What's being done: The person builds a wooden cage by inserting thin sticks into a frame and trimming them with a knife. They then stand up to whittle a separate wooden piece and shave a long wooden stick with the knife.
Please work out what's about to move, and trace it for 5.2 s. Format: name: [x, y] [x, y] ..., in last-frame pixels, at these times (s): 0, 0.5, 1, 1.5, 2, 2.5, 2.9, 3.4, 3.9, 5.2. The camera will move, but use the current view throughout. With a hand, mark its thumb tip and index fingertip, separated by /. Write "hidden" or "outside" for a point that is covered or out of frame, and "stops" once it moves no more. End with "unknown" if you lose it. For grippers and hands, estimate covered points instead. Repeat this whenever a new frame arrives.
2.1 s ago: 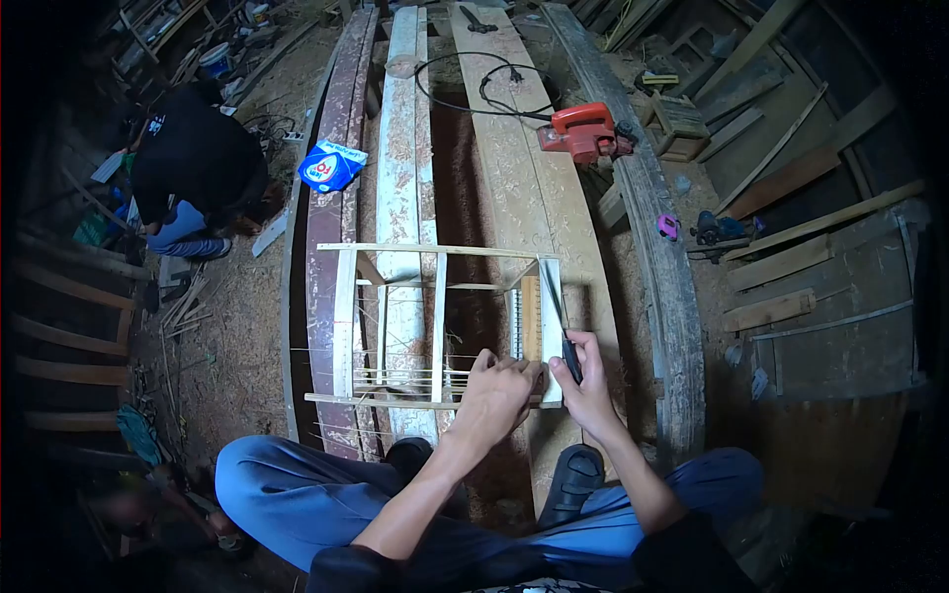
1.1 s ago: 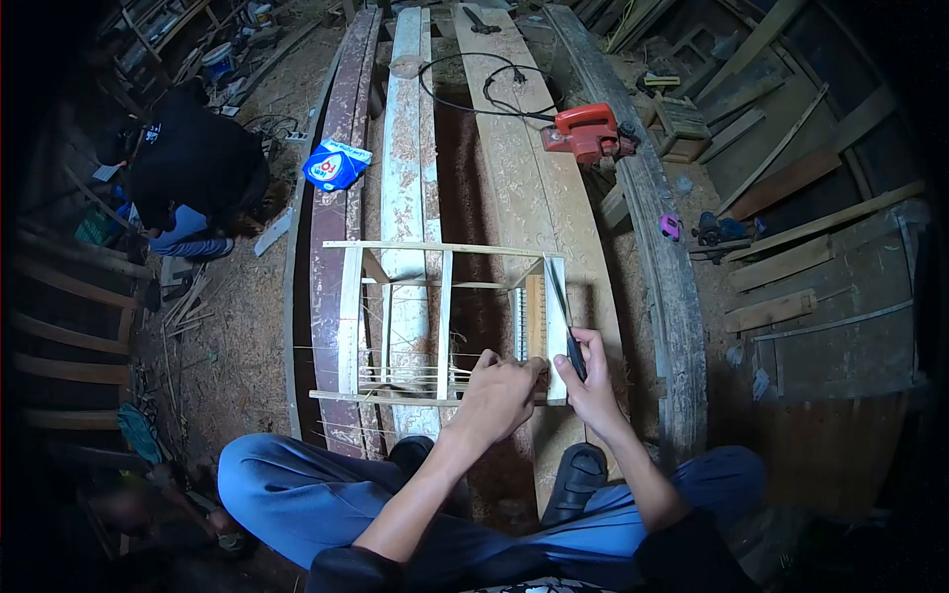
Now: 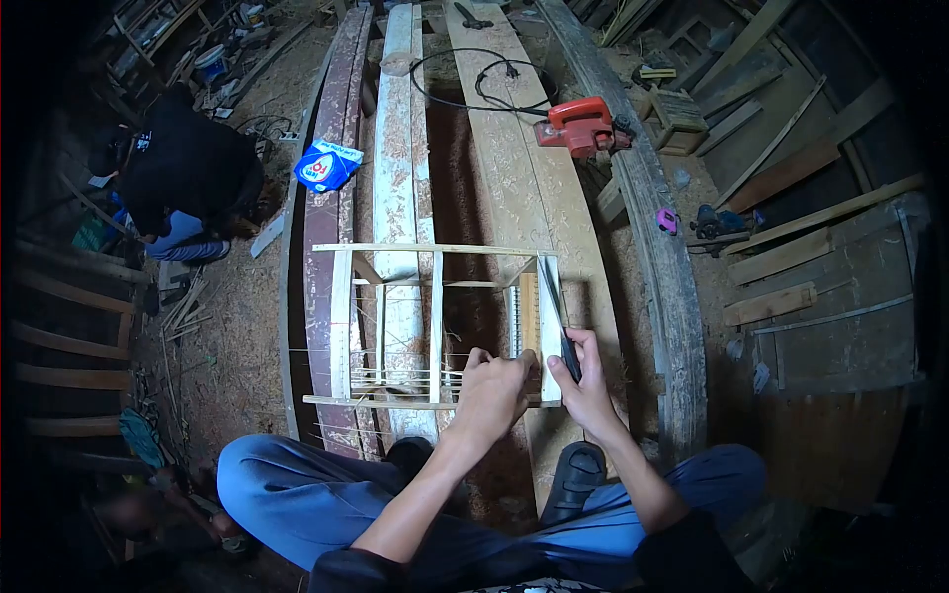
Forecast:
wooden cage frame with thin bars: [437, 326] [440, 326] [442, 327] [441, 331] [444, 334] [444, 334] [443, 334] [445, 349] stops
black-handled knife: [562, 326] [563, 330] [562, 330] [559, 331] [558, 332] [557, 334] [564, 333] [516, 335] [517, 346] [511, 339]
left hand: [513, 385]/[529, 366] [522, 380]/[530, 366] [528, 383]/[533, 368] [525, 376]/[520, 370] [534, 376]/[526, 371] [541, 373]/[528, 366] [535, 361]/[525, 355] [525, 357]/[522, 355] stops
right hand: [550, 355]/[561, 330] [550, 354]/[561, 331] [552, 354]/[562, 333] [552, 356]/[565, 333] [552, 360]/[567, 335] [552, 361]/[565, 335] [564, 358]/[575, 334] [535, 378]/[540, 349] [553, 382]/[549, 356] [533, 390]/[535, 362]

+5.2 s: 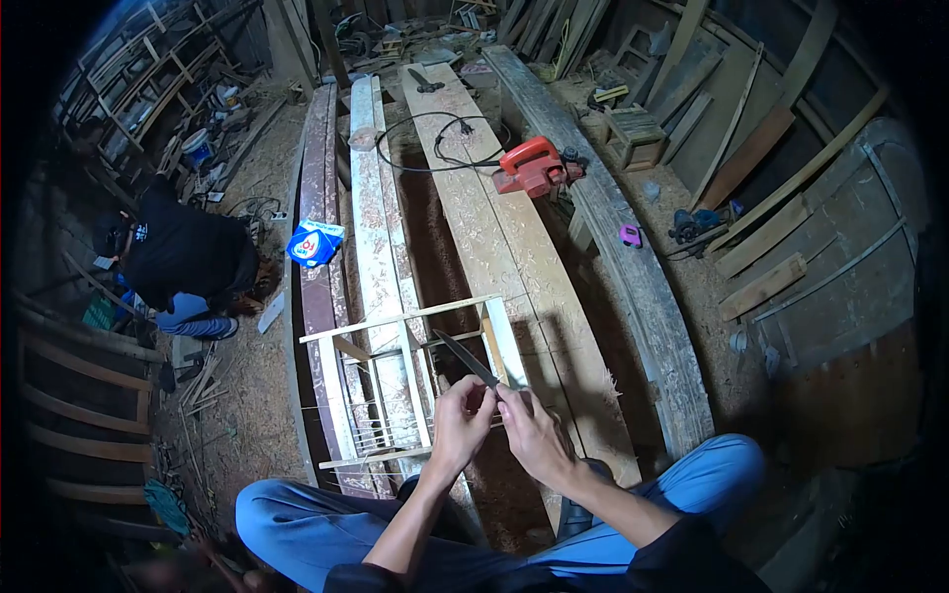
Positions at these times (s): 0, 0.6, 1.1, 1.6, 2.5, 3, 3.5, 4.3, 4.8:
black-handled knife: [474, 366] [552, 346] [479, 369] [487, 377] [498, 342] [492, 351] [497, 349] [502, 344] [508, 342]
left hand: [491, 386]/[488, 384] [479, 383]/[479, 376] [486, 388]/[483, 381] [491, 394]/[488, 385] [495, 391]/[494, 382] [491, 407]/[497, 389] [494, 403]/[496, 390] [489, 406]/[476, 407] [493, 405]/[475, 407]
right hand: [501, 407]/[498, 382] [563, 378]/[562, 365] [501, 410]/[498, 390] [518, 412]/[512, 393] [505, 383]/[504, 376] [506, 394]/[508, 387] [511, 387]/[512, 386] [507, 396]/[517, 391] [511, 396]/[520, 386]

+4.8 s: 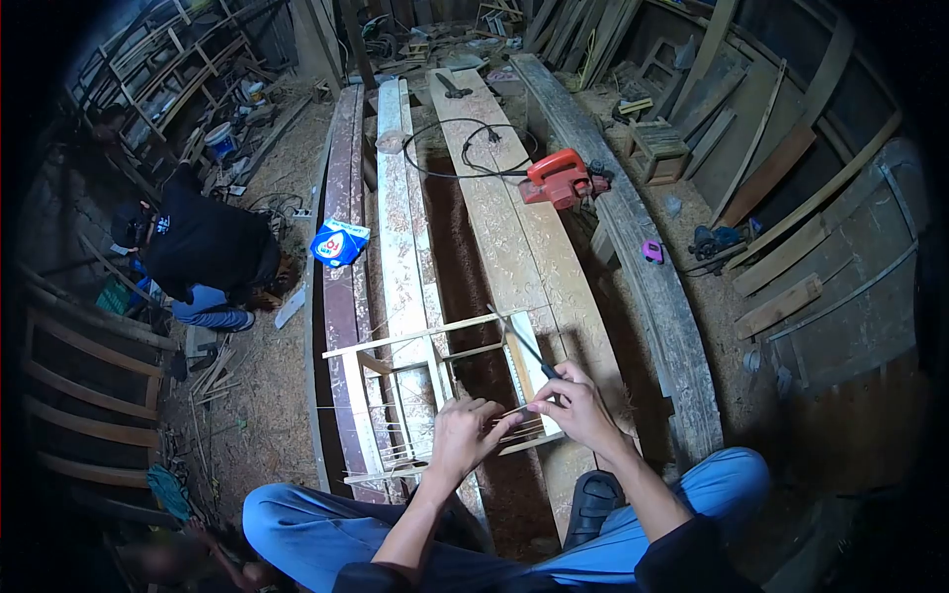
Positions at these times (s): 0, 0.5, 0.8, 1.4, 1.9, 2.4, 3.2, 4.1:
wooden cage frame with thin bars: [440, 396] [439, 399] [430, 397] [442, 394] [527, 387] [551, 351] stops
black-handled knife: [532, 353] [540, 347] [542, 324] [555, 345] [661, 376] [678, 349] [702, 310] [818, 187]
left hand: [514, 415]/[496, 416] [523, 414]/[519, 407] [502, 398]/[499, 390] [456, 404]/[436, 357] [537, 398]/[521, 341] [573, 347]/[564, 308] [646, 345]/[640, 318] [822, 188]/[807, 181]
right hand: [532, 406]/[541, 397] [534, 399]/[543, 383] [530, 377]/[539, 363] [536, 380]/[553, 349] [629, 394]/[652, 369] [677, 372]/[687, 341] [702, 342]/[710, 319] [837, 202]/[828, 201]

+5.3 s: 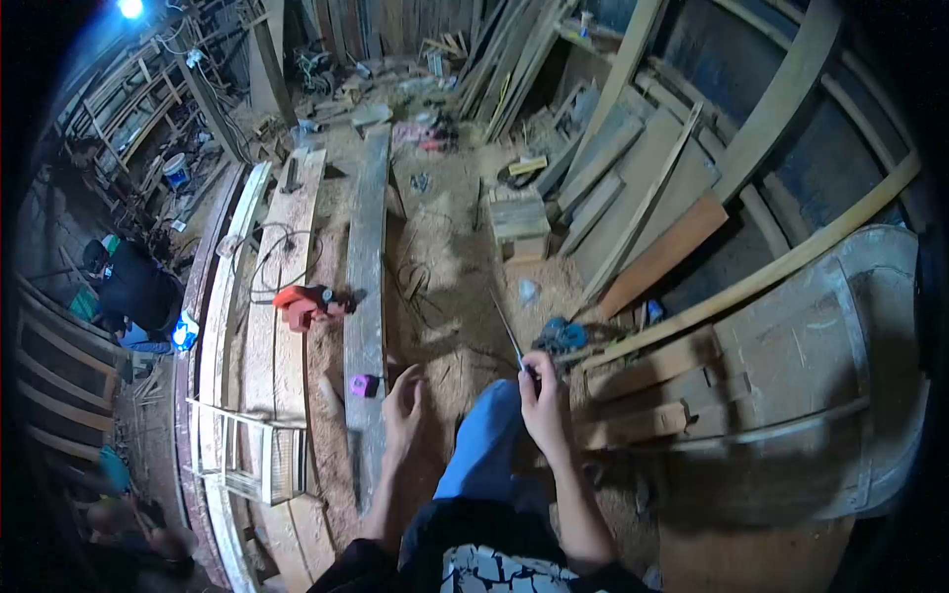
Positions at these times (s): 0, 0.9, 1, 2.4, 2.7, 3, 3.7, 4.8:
black-handled knife: [512, 338] [446, 193] [444, 190] [435, 245] [437, 245] [447, 202] [464, 61] [415, 31]
short flat wooden slat: [414, 282] [414, 282] [414, 282] [413, 282] [422, 288] [431, 236] [454, 69] [395, 48]
left hand: [420, 378]/[418, 364] [415, 259]/[408, 237] [411, 251]/[408, 237] [420, 275]/[411, 266] [423, 278]/[417, 271] [441, 222]/[432, 217] [460, 60]/[461, 68] [390, 49]/[383, 51]
right hand: [527, 355]/[527, 349] [455, 224]/[447, 217] [451, 218]/[446, 213] [437, 258]/[434, 253] [439, 257]/[436, 251] [447, 214]/[446, 209] [459, 59]/[460, 63] [407, 33]/[410, 36]

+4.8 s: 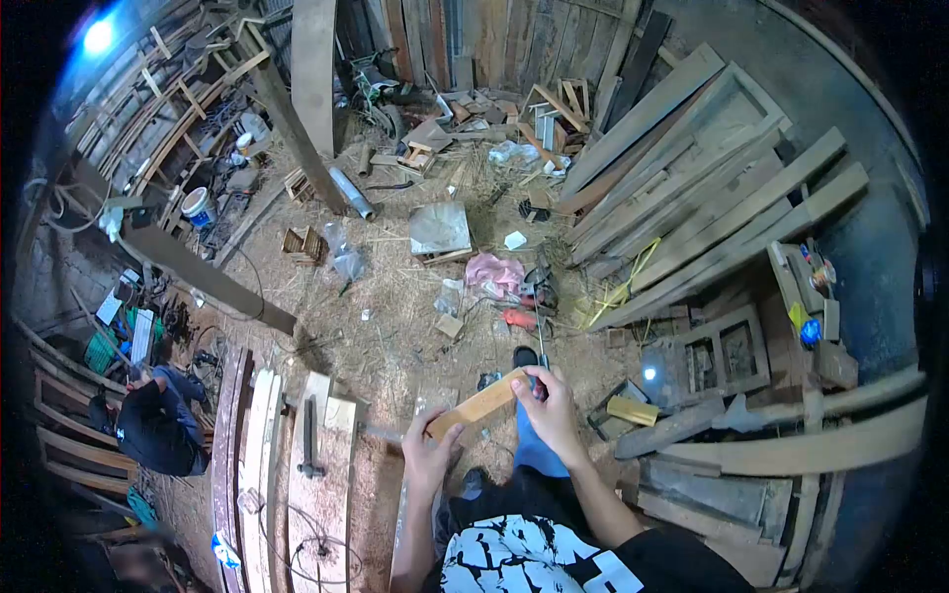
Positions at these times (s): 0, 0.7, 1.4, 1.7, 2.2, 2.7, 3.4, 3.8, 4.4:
black-handled knife: [540, 356] [552, 154] [423, 111] [398, 81] [415, 68] [468, 52] [468, 72] [458, 126] [452, 124]
short flat wooden slat: [477, 405] [508, 181] [403, 128] [376, 103] [390, 91] [447, 66] [454, 85] [447, 133] [439, 140]
left hand: [463, 425]/[447, 408] [465, 181]/[457, 181] [393, 132]/[397, 136] [367, 101]/[372, 103] [386, 92]/[383, 97] [447, 64]/[442, 60] [450, 93]/[448, 88] [445, 142]/[443, 137] [437, 142]/[434, 136]
right hand: [515, 379]/[523, 371] [536, 167]/[545, 165] [405, 119]/[414, 117] [378, 97]/[388, 84] [396, 73]/[403, 75] [457, 57]/[459, 60] [462, 78]/[464, 78] [453, 133]/[455, 130] [449, 136]/[451, 131]

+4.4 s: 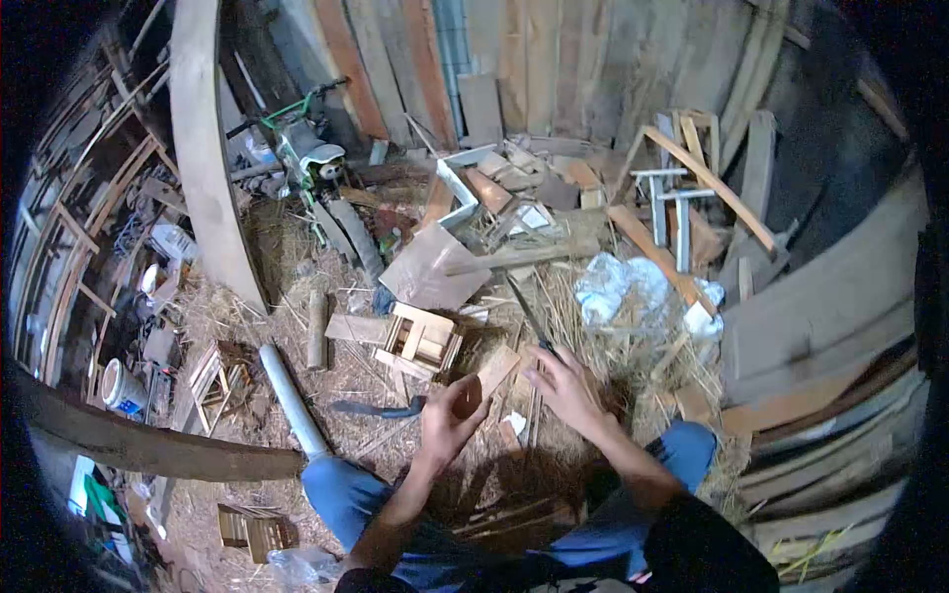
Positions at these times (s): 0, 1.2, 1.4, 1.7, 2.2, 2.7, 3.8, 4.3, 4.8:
black-handled knife: [531, 316] [408, 379] [402, 379] [419, 364] [444, 355] [454, 382] [479, 365] [504, 378] [477, 385]
short flat wooden slat: [491, 375] [420, 417] [409, 417] [422, 399] [439, 408] [440, 403] [463, 376] [487, 387] [460, 398]
small slatted wooden box: [420, 344] [420, 344] [420, 344] [420, 344] [420, 344] [420, 344] [421, 349] [457, 408] [446, 403]
left hand: [489, 404]/[474, 376] [433, 439]/[414, 402] [421, 442]/[403, 408] [427, 415]/[411, 391] [433, 402]/[432, 398] [432, 400]/[434, 393] [435, 378]/[441, 365] [476, 433]/[478, 412] [449, 434]/[447, 421]
right hand: [529, 374]/[531, 348] [450, 426]/[419, 402] [443, 425]/[410, 401] [450, 413]/[421, 385] [450, 403]/[447, 374] [448, 405]/[454, 388] [465, 382]/[473, 383] [490, 392]/[494, 394] [463, 403]/[469, 402]

